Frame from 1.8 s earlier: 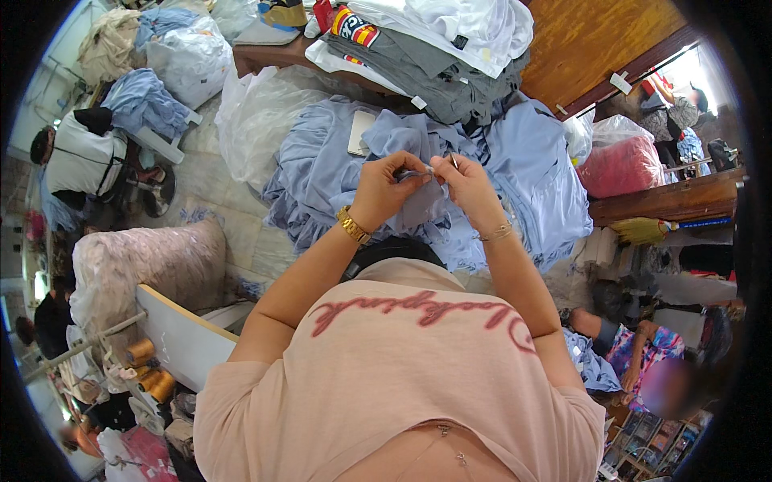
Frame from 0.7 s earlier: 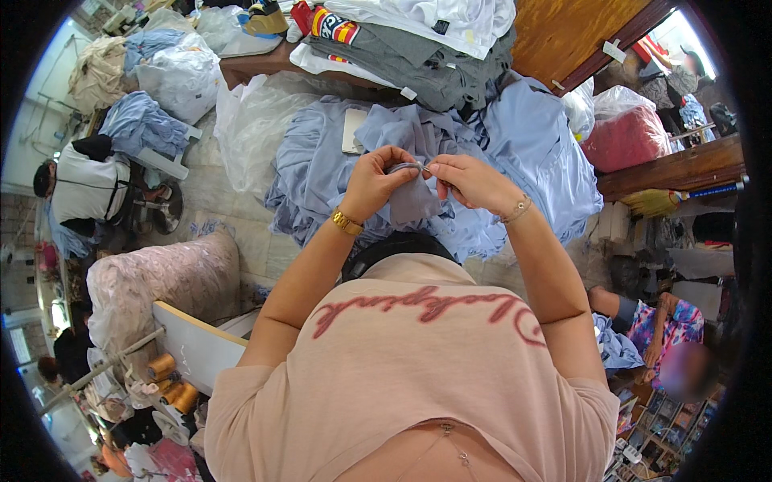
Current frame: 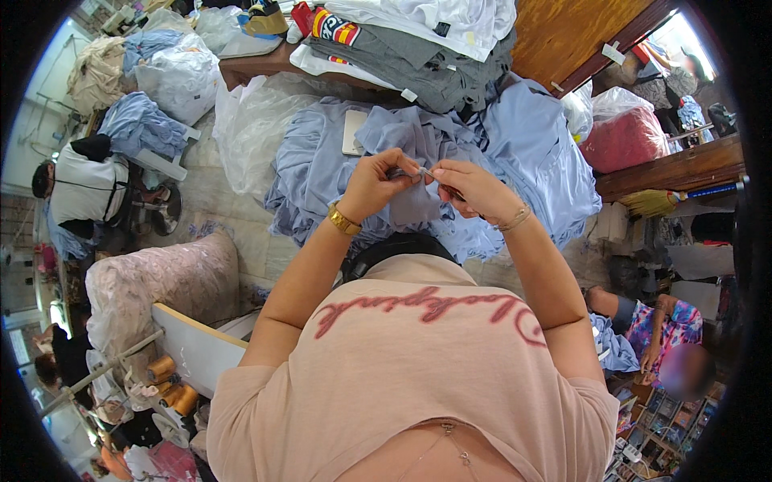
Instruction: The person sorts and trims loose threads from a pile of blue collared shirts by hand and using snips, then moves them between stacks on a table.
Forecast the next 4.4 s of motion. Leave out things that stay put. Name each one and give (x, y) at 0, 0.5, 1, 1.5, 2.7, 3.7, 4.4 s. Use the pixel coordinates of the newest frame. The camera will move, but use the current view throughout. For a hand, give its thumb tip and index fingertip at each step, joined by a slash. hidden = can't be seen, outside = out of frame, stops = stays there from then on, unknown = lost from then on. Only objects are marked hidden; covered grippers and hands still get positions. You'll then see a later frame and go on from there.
light blue collared shirt: (410, 175) (413, 178) (413, 171) (413, 173) (418, 161) stops
small metal thread snips: (454, 193) (455, 163) (442, 149) (454, 153) (468, 201) (451, 172) (462, 198)
left hand: (415, 181)/(412, 175) (411, 172)/(411, 164) (413, 161)/(406, 145) (429, 174)/(424, 163) (428, 179)/(423, 168) (431, 179)/(427, 171) (428, 179)/(426, 174)
right hand: (439, 173)/(428, 186) (441, 169)/(437, 167) (427, 162)/(430, 154) (436, 160)/(437, 167) (450, 178)/(441, 191) (437, 173)/(439, 175) (452, 175)/(437, 192)

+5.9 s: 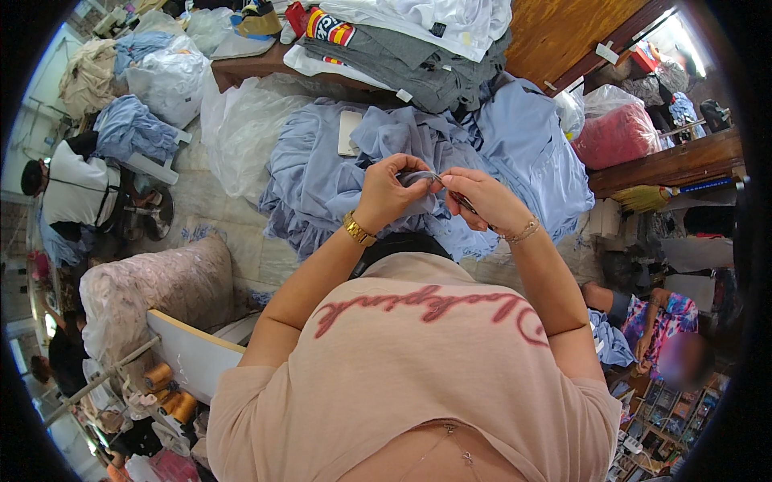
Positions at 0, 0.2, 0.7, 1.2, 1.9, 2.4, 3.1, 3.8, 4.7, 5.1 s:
small metal thread snips: (461, 199) (460, 200) (460, 199) (459, 200) (456, 167) (461, 178) (459, 196) stops
right hand: (450, 180)/(438, 194) (449, 179)/(437, 193) (448, 180)/(440, 195) (448, 180)/(441, 194) (437, 170)/(443, 173) (453, 158)/(443, 165) (449, 173)/(435, 190) (452, 176)/(437, 191) stops

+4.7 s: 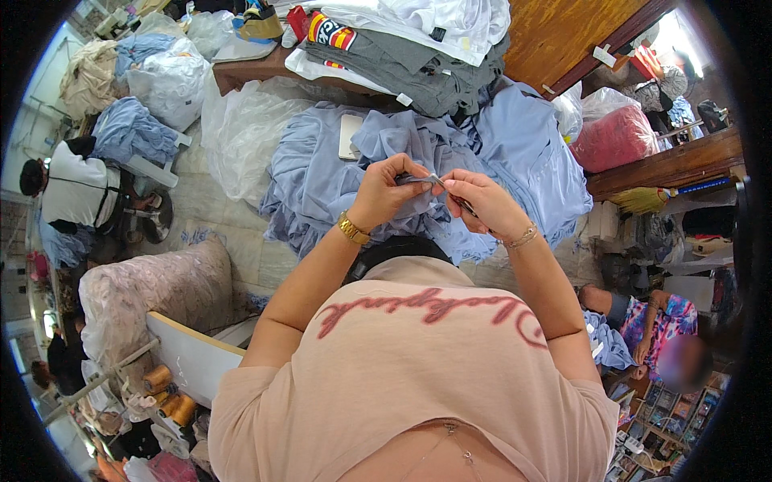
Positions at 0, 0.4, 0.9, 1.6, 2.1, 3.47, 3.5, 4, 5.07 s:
small metal thread snips: (461, 201) (461, 203) (468, 213) (459, 171) (459, 167) (442, 180) stops
right hand: (451, 182)/(439, 195) (450, 183)/(440, 195) (453, 180)/(440, 185) (441, 172)/(440, 184) (434, 170)/(439, 179) (450, 178)/(453, 187) stops

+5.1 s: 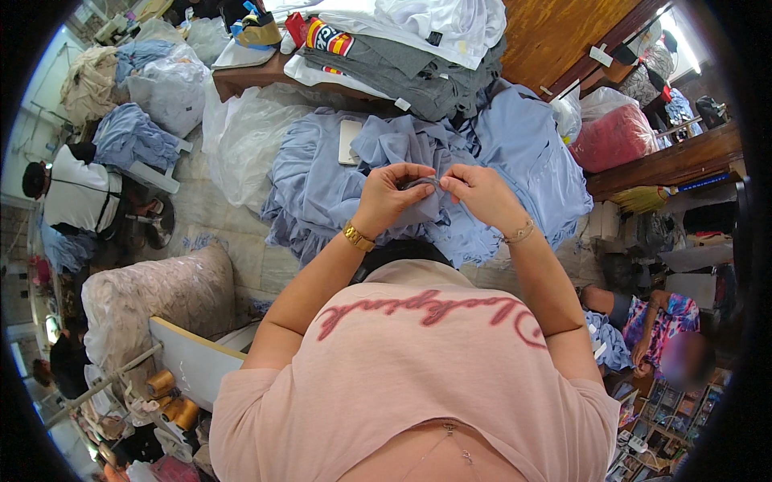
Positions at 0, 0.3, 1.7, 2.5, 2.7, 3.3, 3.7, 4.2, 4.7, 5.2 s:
small metal thread snips: (440, 183) (439, 184) (449, 176) (458, 166) (458, 192) (446, 186) (445, 186) (446, 186) hidden hidden
right hand: (445, 181)/(450, 189) (445, 183)/(449, 192) (435, 180)/(438, 178) (441, 168)/(437, 176) (454, 175)/(445, 186) (450, 181)/(451, 196) (449, 181)/(449, 195) (448, 182)/(450, 195) (447, 182)/(450, 194) (442, 181)/(444, 195)

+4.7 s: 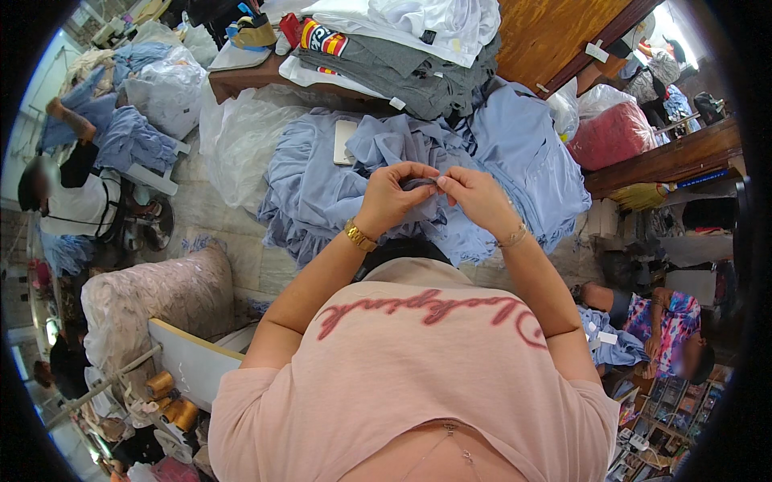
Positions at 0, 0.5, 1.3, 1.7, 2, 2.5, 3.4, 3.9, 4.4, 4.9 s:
light blue collared shirt: (416, 163) (416, 163) (411, 177) (395, 192) (389, 182) (383, 177) (382, 193) (400, 183) (399, 177) (383, 171)
small metal thread snips: hidden hidden (444, 183) (444, 163) (426, 153) (414, 142) (423, 170) (434, 181) (447, 176) (412, 142)
left hand: (432, 191)/(434, 176) (431, 189)/(431, 176) (415, 168)/(416, 164) (315, 198)/(319, 194) (251, 332)/(249, 330) (258, 404)/(253, 405) (304, 265)/(300, 254) (406, 215)/(399, 203) (414, 201)/(414, 195) (360, 142)/(349, 136)
right hand: (442, 181)/(445, 193) (437, 180)/(439, 194) (419, 190)/(428, 182) (428, 168)/(434, 162) (411, 160)/(413, 156) (402, 152)/(403, 147) (406, 186)/(407, 174) (429, 191)/(421, 177) (439, 177)/(432, 173) (401, 146)/(393, 131)

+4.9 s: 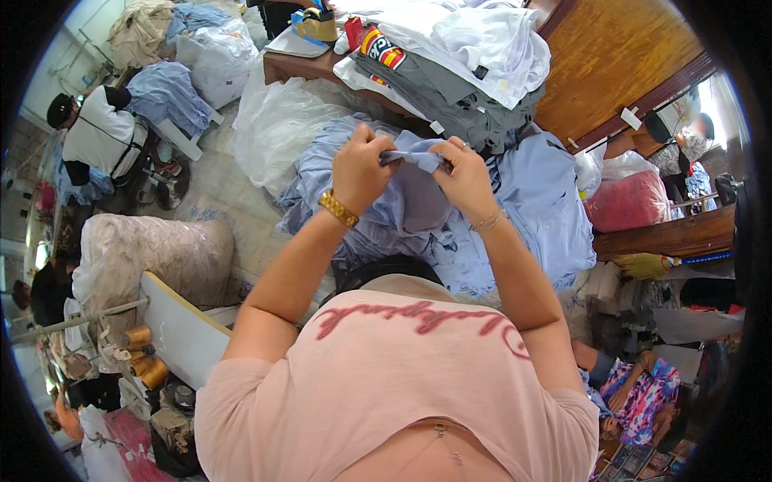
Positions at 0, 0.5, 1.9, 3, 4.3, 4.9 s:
light blue collared shirt: (413, 187) (406, 185) (417, 191) (414, 191) (424, 206) (423, 204)
small metal thread snips: (445, 166) (430, 210) (453, 216) (473, 209) hidden (470, 200)
left hand: (397, 155)/(389, 146) (395, 185)/(398, 177) (435, 213)/(418, 188) (424, 205)/(415, 184) (434, 208)/(442, 194) (429, 196)/(428, 178)
right hand: (434, 168)/(431, 152) (420, 227)/(415, 210) (448, 210)/(452, 209) (458, 205)/(459, 201) (455, 198)/(452, 196) (449, 198)/(452, 189)

